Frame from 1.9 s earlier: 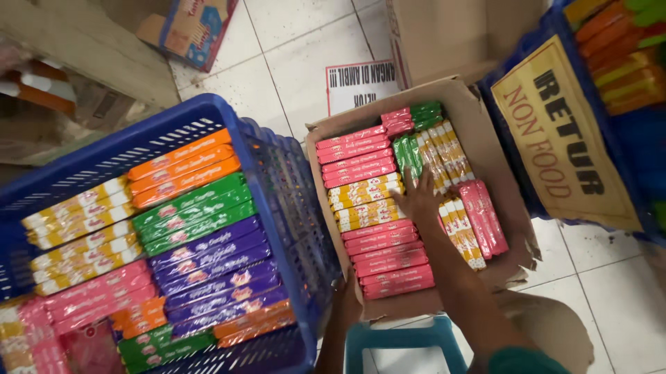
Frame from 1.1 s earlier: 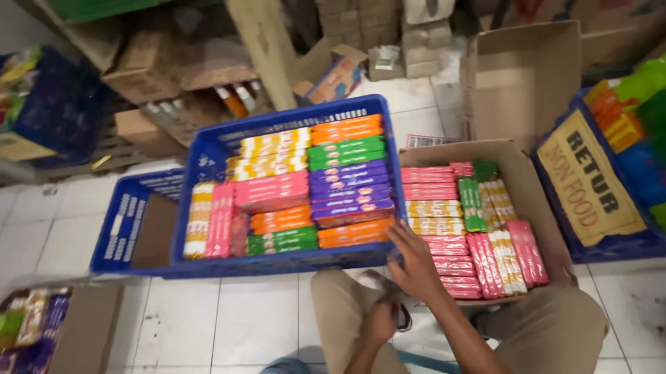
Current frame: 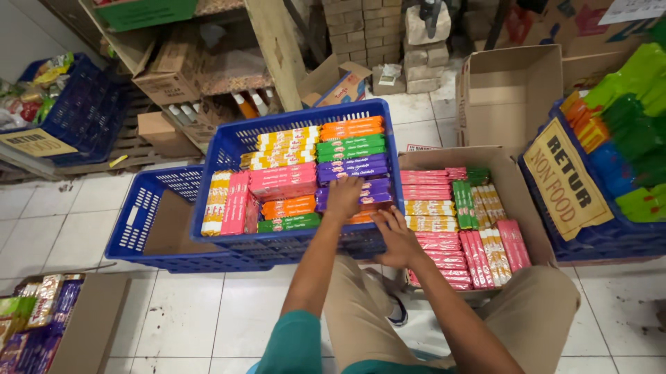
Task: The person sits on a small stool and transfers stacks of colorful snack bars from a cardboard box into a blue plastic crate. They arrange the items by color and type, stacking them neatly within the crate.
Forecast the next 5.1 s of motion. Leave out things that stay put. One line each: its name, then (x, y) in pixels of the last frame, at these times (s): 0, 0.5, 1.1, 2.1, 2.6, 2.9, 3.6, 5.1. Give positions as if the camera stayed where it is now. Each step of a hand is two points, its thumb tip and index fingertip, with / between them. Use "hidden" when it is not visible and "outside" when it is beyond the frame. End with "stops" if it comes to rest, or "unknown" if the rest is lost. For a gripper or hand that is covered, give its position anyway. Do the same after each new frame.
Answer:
stack of purple wafer packs: (361, 193) (415, 172) (505, 209) (479, 187) (483, 196) stops
stack of purple wafer packs: (353, 168) (353, 168) (353, 168) (353, 168) (353, 168) (353, 168) (353, 168) (385, 136)
left hand: (360, 209)/(361, 179) (409, 188)/(391, 152) (424, 253)/(411, 239) (409, 260)/(407, 239) (407, 268)/(404, 245) (408, 268)/(410, 243) (357, 229)/(360, 229) (389, 158)/(364, 131)
right hand: (371, 261)/(369, 216) (417, 219)/(451, 173) (495, 209)/(523, 201) (469, 190)/(479, 182) (464, 203)/(477, 196) (455, 220)/(463, 209) (374, 208)/(376, 206) (382, 207)/(406, 169)

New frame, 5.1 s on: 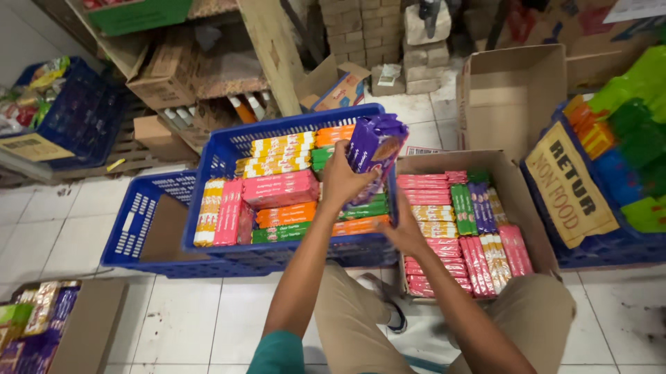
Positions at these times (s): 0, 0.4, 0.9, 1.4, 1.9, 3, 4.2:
stack of purple wafer packs: (375, 151) (489, 186) (534, 177) (508, 183) (504, 185) (506, 200) (506, 200)
left hand: (379, 173)/(354, 145) (488, 190)/(468, 163) (466, 243)/(466, 224) (476, 236)/(472, 224) (482, 246)/(478, 237) (469, 256)/(471, 247) (290, 196)/(295, 173)
right hand: (373, 223)/(399, 183) (483, 204)/(523, 151) (521, 187)/(553, 162) (498, 197)/(509, 178) (491, 196)/(503, 184) (476, 215)/(482, 210) (360, 266)/(357, 228)

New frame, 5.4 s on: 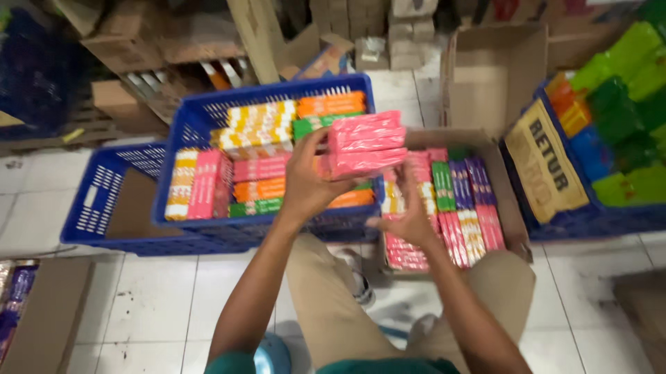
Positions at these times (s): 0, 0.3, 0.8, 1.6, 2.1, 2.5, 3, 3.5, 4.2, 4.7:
stack of pink wafer packs: (366, 144) (444, 191) (431, 236) (417, 250) (411, 248) stops
stack of pink wafer packs: (209, 184) (209, 184) (209, 184) (209, 184) (209, 184) (209, 184) (209, 173) (192, 146) (447, 236) (421, 211)
left hand: (361, 181)/(332, 130) (432, 226)/(413, 172) (390, 275)/(391, 258) (384, 279)/(384, 269) (298, 245)/(296, 239) (229, 192)/(195, 177) (221, 188)/(200, 170) (209, 169)/(175, 152) (391, 257)/(388, 243) (392, 280)/(376, 275)
right hand: (364, 227)/(406, 158) (436, 236)/(462, 181) (433, 251)/(430, 223) (409, 266)/(407, 240) (312, 226)/(311, 214) (293, 204)/(300, 204) (293, 203)/(302, 204) (284, 204)/(291, 189) (445, 246)/(469, 219) (428, 229)/(424, 200)

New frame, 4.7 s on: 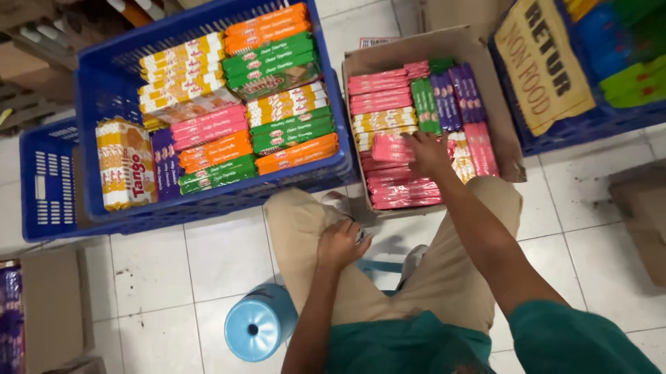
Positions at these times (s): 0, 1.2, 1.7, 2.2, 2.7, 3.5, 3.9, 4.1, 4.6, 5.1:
stack of pink wafer packs: (401, 149) (388, 169) stops
stack of yellow-white wafer packs: (125, 163) (125, 163) (125, 163) (112, 152) (70, 131) (401, 153) (389, 132) (385, 147) stops
left hand: (371, 235)/(355, 232) (330, 223)/(327, 217) (139, 169)/(106, 162) (141, 158)/(114, 148) (106, 143)/(62, 135) (351, 205)/(339, 179) (342, 210)/(328, 202) (343, 204)/(328, 200) (340, 203)/(327, 200) (301, 218)/(301, 216)
right hand: (410, 167)/(403, 136) (291, 194)/(288, 191) (236, 173)/(248, 169) (234, 170)/(246, 169) (225, 176)/(239, 167) (405, 173)/(429, 120) (404, 153)/(393, 122) (388, 170)/(381, 142) (377, 151)/(375, 131) (300, 143)/(302, 145)

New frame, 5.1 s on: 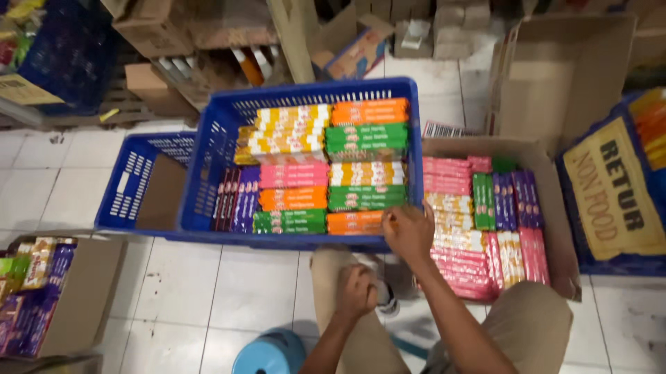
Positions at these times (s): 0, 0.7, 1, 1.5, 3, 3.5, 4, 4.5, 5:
stack of green wafer packs: (366, 139) (366, 139) (375, 139) (410, 125) (443, 220) (460, 215) stops
stack of orange wafer packs: (369, 112) (369, 112) (369, 112) (369, 112) (369, 112) (369, 112) (369, 112) (375, 115) (443, 133)
left hand: (369, 280)/(370, 279) (368, 149)/(376, 123) (364, 151)/(372, 129) (398, 164)/(377, 112) (429, 235)/(434, 200) (408, 215)/(409, 192) (362, 140)/(371, 117) (374, 129)/(377, 101) (428, 167)/(408, 119)
right hand: (388, 215)/(388, 216) (386, 220)/(390, 217) (383, 220)/(389, 219) (390, 223)/(417, 181) (440, 234)/(435, 205) (417, 195)/(413, 182) (385, 212)/(392, 196) (385, 211)/(394, 196) (423, 206)/(458, 156)

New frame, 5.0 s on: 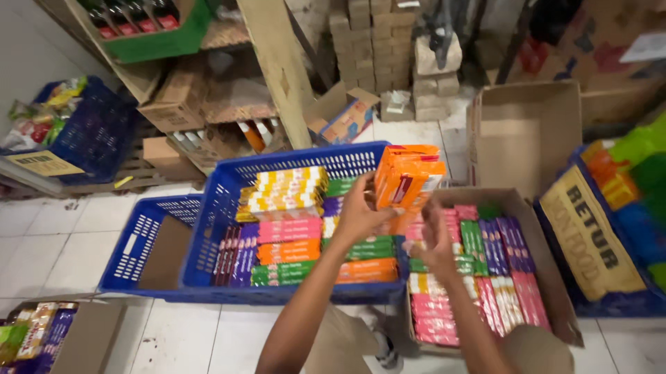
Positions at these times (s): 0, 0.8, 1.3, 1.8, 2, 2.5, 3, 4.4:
stack of orange wafer packs: (407, 185) (444, 232) (431, 245) (438, 240) stops
stack of yellow-white wafer packs: (283, 204) (283, 204) (283, 204) (283, 204) (283, 204) (283, 204) (287, 208) (461, 215)
left hand: (399, 213)/(380, 175) (417, 250)/(420, 226) (416, 250)/(418, 229) (416, 249)/(416, 229) (408, 242)/(407, 222) (282, 217)/(287, 194) (284, 213)/(292, 193) (417, 252)/(414, 222)
right hand: (401, 249)/(429, 204) (450, 247)/(450, 223) (426, 255)/(424, 238) (429, 251)/(428, 237) (414, 243)/(411, 230) (343, 268)/(349, 260) (345, 270)/(354, 259) (458, 231)/(464, 207)

